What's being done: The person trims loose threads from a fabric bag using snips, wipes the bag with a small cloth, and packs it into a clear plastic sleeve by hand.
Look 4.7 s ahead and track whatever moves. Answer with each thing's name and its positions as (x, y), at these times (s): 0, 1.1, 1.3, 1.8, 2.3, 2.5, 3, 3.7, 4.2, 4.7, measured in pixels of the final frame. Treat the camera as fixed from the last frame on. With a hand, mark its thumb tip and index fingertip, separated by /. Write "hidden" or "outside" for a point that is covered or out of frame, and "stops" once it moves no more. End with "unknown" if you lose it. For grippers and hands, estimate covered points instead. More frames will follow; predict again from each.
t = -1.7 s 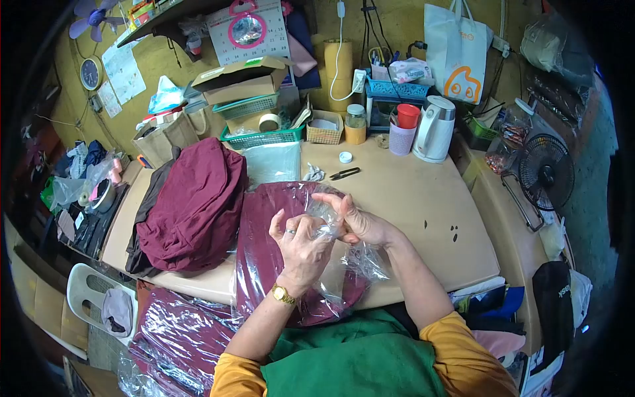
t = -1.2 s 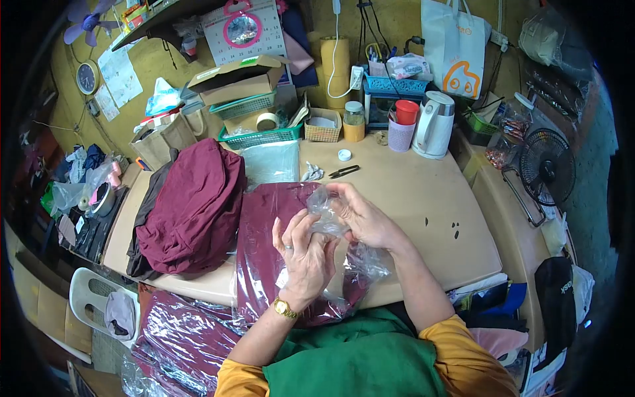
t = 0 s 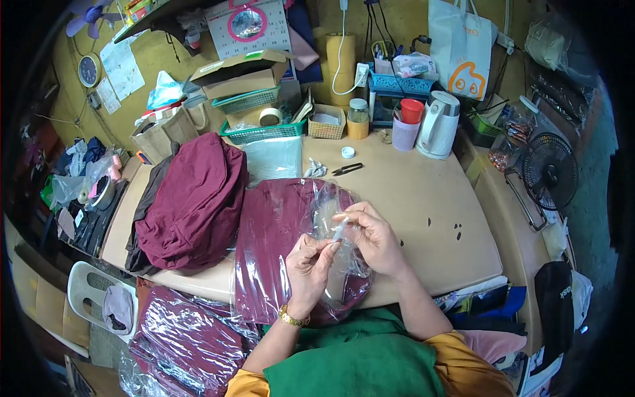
maroon fabric bag in clear plastic sleeve: (288, 248) (289, 251) (288, 250) (287, 250) (287, 250) (287, 250) (287, 253) (291, 254) (306, 250) (305, 249)
left hand: (339, 246)/(335, 240) (345, 255)/(345, 246) (345, 257)/(343, 246) (341, 255)/(335, 248) (343, 258)/(339, 250) (346, 261)/(341, 251) (350, 262)/(350, 247) (340, 249)/(334, 254) (310, 250)/(296, 229) (313, 258)/(298, 235)
right hand: (348, 224)/(346, 223) (346, 248)/(345, 243) (351, 245)/(350, 238) (356, 245)/(354, 242) (353, 255)/(349, 245) (358, 254)/(351, 247) (359, 248)/(357, 255) (362, 244)/(360, 249) (417, 237)/(417, 237) (359, 241)/(361, 228)

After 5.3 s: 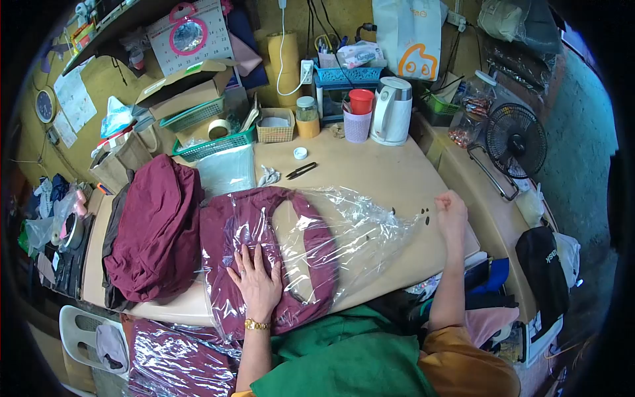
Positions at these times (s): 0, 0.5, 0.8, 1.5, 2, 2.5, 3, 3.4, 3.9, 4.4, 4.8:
maroon fabric bag in clear plastic sleeve: (272, 260) (271, 259) (274, 258) (285, 246) (341, 232) (340, 242) (336, 238) (331, 239) (322, 242) (172, 361) (168, 379)
right hand: (428, 202)/(431, 201) (347, 188)/(350, 178) (374, 181)/(372, 173) (406, 169)/(395, 152) (391, 228)/(395, 196) (367, 227)/(364, 207) (320, 204)/(322, 180) (320, 201)/(323, 178) (376, 220)/(382, 194) (230, 298)/(219, 290) (202, 361)/(181, 338)

